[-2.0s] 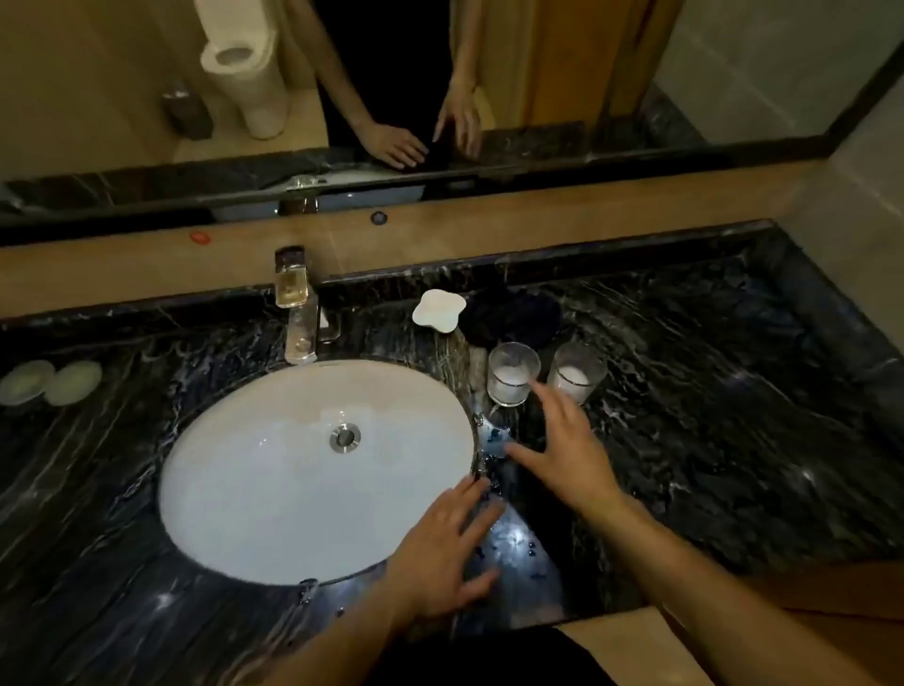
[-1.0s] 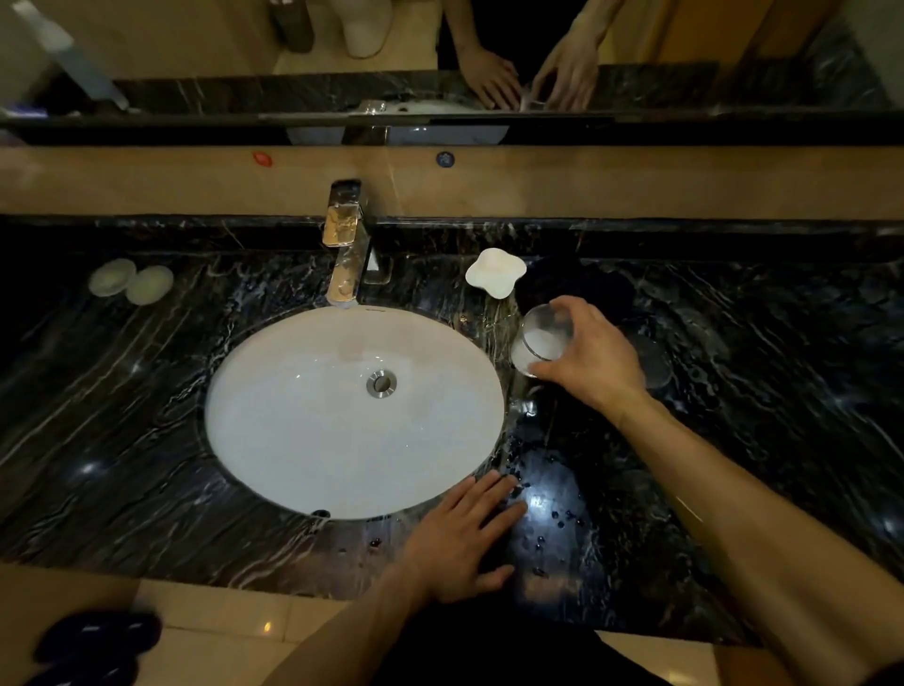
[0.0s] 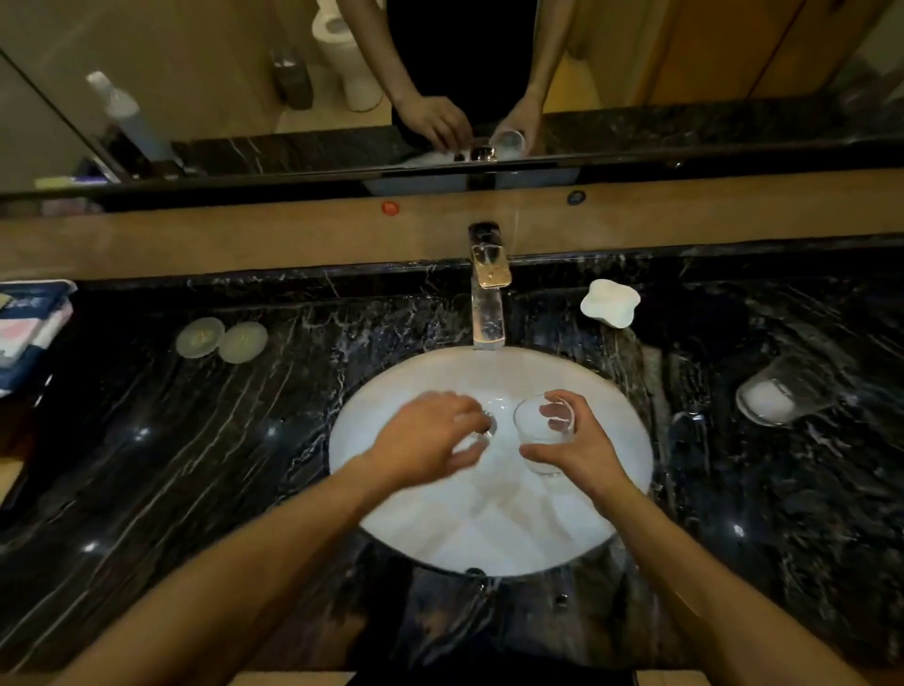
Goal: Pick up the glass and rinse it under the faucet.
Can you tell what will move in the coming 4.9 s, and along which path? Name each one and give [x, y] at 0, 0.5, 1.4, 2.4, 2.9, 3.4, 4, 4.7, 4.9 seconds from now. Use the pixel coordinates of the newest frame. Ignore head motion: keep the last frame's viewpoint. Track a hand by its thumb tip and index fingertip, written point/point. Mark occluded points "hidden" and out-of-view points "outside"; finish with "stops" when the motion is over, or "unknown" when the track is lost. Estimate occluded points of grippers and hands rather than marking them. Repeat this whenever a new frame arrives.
clear drinking glass: [544, 433] [497, 379] [492, 373] [485, 387] [482, 367] [509, 416] [535, 439] [495, 397] [480, 405]
left hand: [487, 442]/[487, 423] [493, 295]/[505, 257] [494, 271]/[494, 250] [327, 442]/[291, 411] stops
right hand: [520, 450]/[545, 395] [471, 390]/[498, 346] [470, 389]/[496, 341] [464, 393]/[491, 357] [462, 388]/[492, 345] [479, 420]/[509, 387] [496, 443]/[525, 427] [472, 406]/[497, 364] [465, 412]/[480, 380]

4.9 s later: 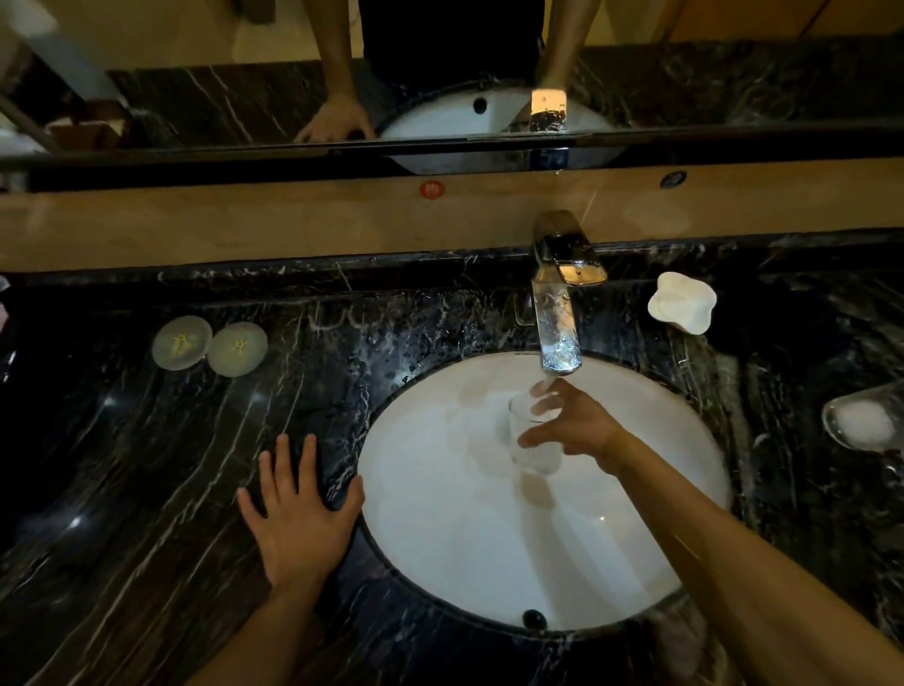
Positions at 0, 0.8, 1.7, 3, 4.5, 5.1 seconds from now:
clear drinking glass: [535, 430] [558, 418] [557, 376] [535, 425] [563, 414] [544, 380]
right hand: [520, 440]/[532, 397] [536, 427]/[556, 376] [540, 396]/[569, 336] [520, 414]/[523, 404] [542, 425]/[560, 378] [521, 406]/[550, 350]

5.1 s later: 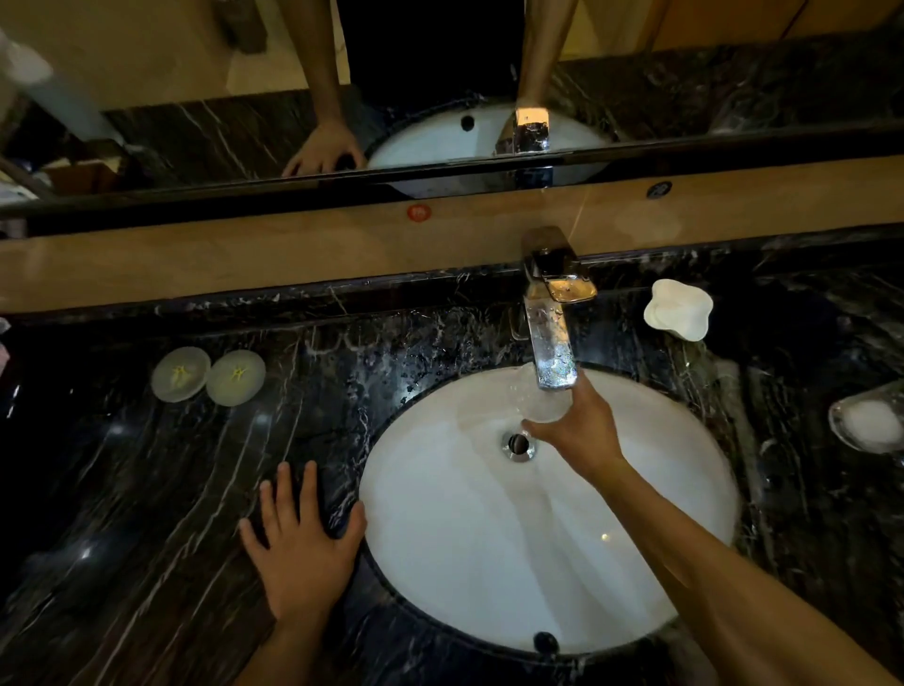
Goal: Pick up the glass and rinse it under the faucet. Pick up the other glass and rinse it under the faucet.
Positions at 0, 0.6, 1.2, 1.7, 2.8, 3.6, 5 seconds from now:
clear drinking glass: [542, 396] [535, 431] [555, 391] [534, 429] [552, 465] [747, 465] [813, 438]
chrome faucet lever: [562, 272] [562, 272] [562, 272] [562, 272] [562, 272] [562, 272] [543, 273]
left hand: [358, 507]/[310, 467] [359, 506]/[309, 467] [358, 506]/[309, 467] [347, 500]/[308, 467] [348, 501]/[308, 467] [404, 468]/[390, 460] [590, 369]/[574, 304]
right hand: [520, 423]/[547, 365] [520, 444]/[532, 397] [530, 413]/[562, 354] [524, 452]/[532, 397] [557, 438]/[515, 454] [712, 480]/[783, 427] [796, 471]/[844, 403]

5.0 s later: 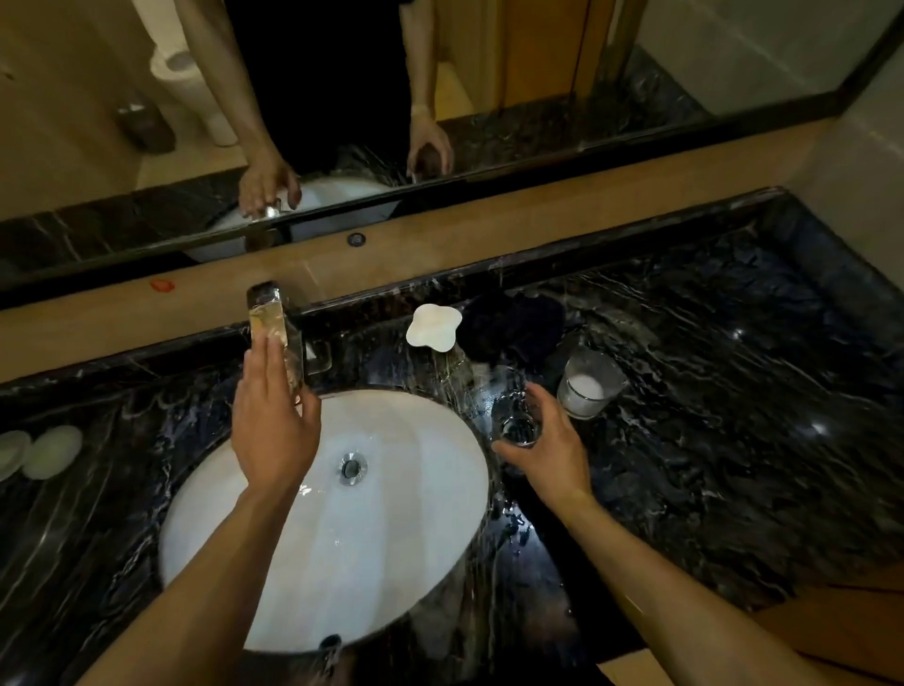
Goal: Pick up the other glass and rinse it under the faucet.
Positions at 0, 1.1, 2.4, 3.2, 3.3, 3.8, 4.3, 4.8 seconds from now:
clear drinking glass: [590, 385] [611, 428] [328, 438] [327, 436] [327, 438] [320, 451] [328, 418] [302, 454]
left hand: [306, 389]/[271, 340] [343, 637]/[336, 598] [269, 364]/[271, 314] [211, 378]/[202, 349] [193, 464]/[177, 436] [168, 542]/[138, 508] [149, 534]/[136, 507] [147, 535]/[135, 506]
right hand: [492, 444]/[527, 382] [575, 447]/[613, 397] [284, 461]/[311, 406] [289, 461]/[312, 402] [290, 463]/[314, 406] [281, 466]/[311, 418] [292, 448]/[319, 397] [271, 467]/[292, 425]

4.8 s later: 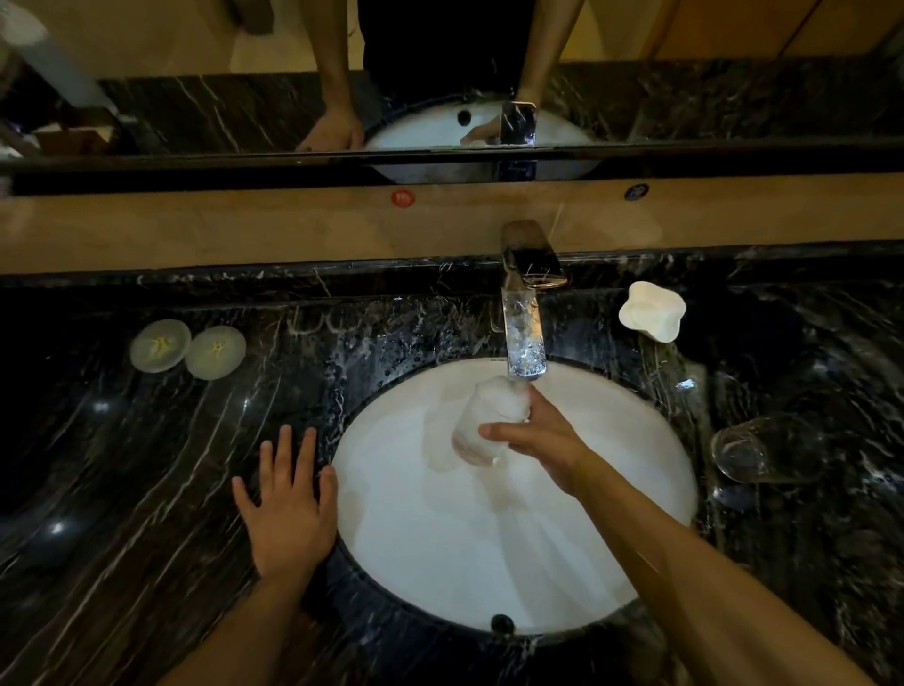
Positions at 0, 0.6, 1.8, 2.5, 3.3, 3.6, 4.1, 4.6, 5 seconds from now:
clear drinking glass: [490, 420] [535, 402] [537, 402] [574, 469] [530, 392] [520, 420] [510, 388] [537, 414] [496, 408]
right hand: [479, 432]/[494, 388] [506, 407]/[541, 361] [519, 428]/[548, 369] [532, 477]/[559, 452] [516, 422]/[540, 357] [502, 431]/[518, 378] [484, 414]/[520, 360] [512, 421]/[535, 372] [478, 432]/[494, 379]

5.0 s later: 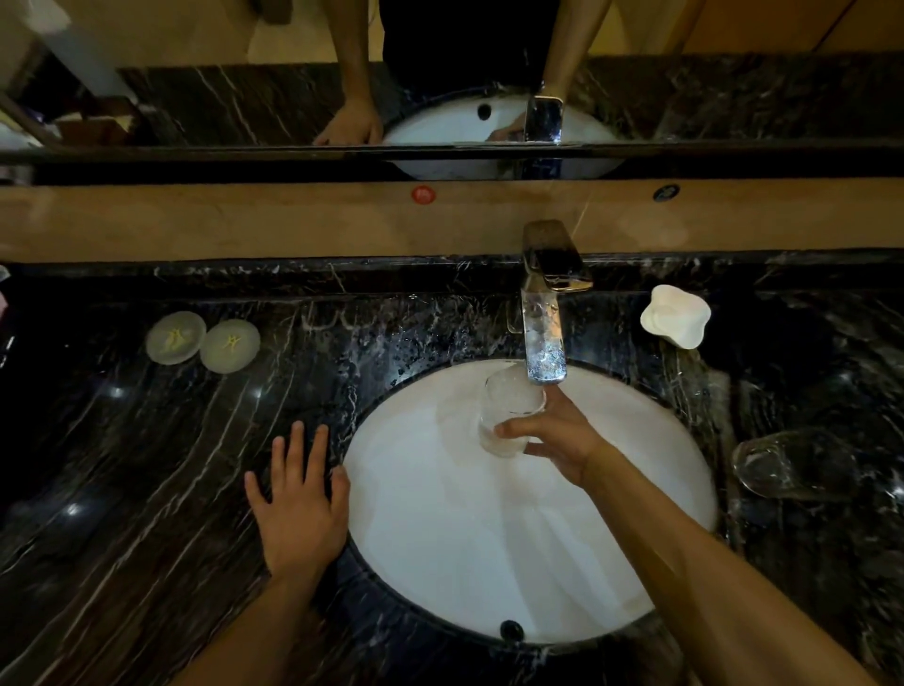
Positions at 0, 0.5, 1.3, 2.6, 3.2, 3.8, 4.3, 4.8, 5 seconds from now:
clear drinking glass: [511, 412] [541, 385] [504, 395] [595, 441] [650, 470] [623, 507] [654, 531] [678, 539] [729, 556]
left hand: [335, 471]/[317, 432] [335, 470]/[316, 431] [336, 470]/[317, 432] [336, 470]/[317, 431] [343, 470]/[316, 428] [489, 367]/[492, 344] [549, 291]/[576, 249] [560, 327]/[567, 279] [590, 359]/[595, 312]
right hand: [493, 435]/[510, 381] [522, 412]/[554, 348] [479, 420]/[513, 373] [567, 471]/[586, 411] [619, 492]/[613, 433] [592, 527]/[630, 462] [620, 552]/[661, 483] [645, 572]/[684, 496] [693, 590]/[733, 512]

